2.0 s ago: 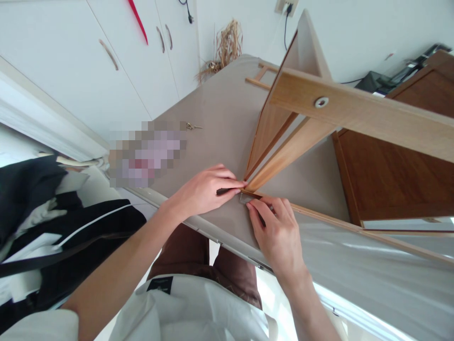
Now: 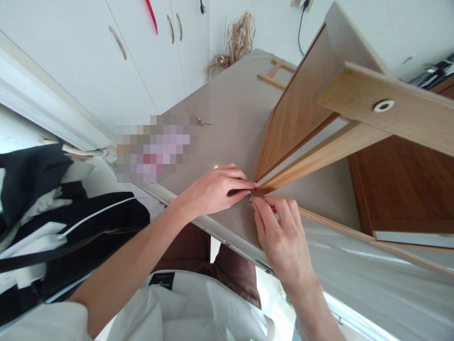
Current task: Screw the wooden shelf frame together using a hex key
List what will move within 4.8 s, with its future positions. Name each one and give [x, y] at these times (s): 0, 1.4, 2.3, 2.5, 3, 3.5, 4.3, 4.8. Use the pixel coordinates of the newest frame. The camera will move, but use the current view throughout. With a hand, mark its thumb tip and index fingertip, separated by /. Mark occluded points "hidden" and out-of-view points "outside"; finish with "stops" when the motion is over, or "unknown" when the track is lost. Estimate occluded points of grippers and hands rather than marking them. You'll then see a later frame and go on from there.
right hand: [261, 213]/[253, 202] [263, 210]/[261, 206] [266, 211]/[259, 208] [264, 214]/[257, 211] [266, 212]/[258, 204] [264, 211]/[257, 205] [264, 211]/[255, 201] [266, 211]/[253, 200]

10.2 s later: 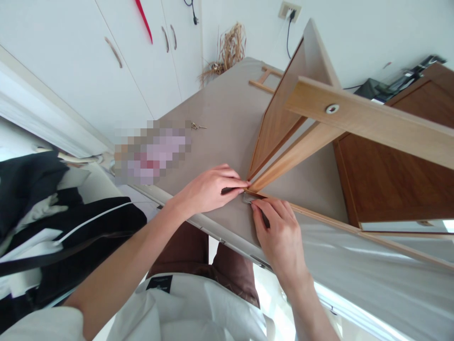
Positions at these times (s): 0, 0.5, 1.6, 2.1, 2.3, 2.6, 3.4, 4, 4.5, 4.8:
right hand: [258, 209]/[252, 206] [259, 210]/[252, 204] [256, 209]/[248, 198] [257, 208]/[247, 196] [257, 206]/[245, 195] [259, 206]/[248, 196] [257, 208]/[252, 205] [260, 210]/[252, 206] [259, 209]/[251, 200] [257, 209]/[250, 201]

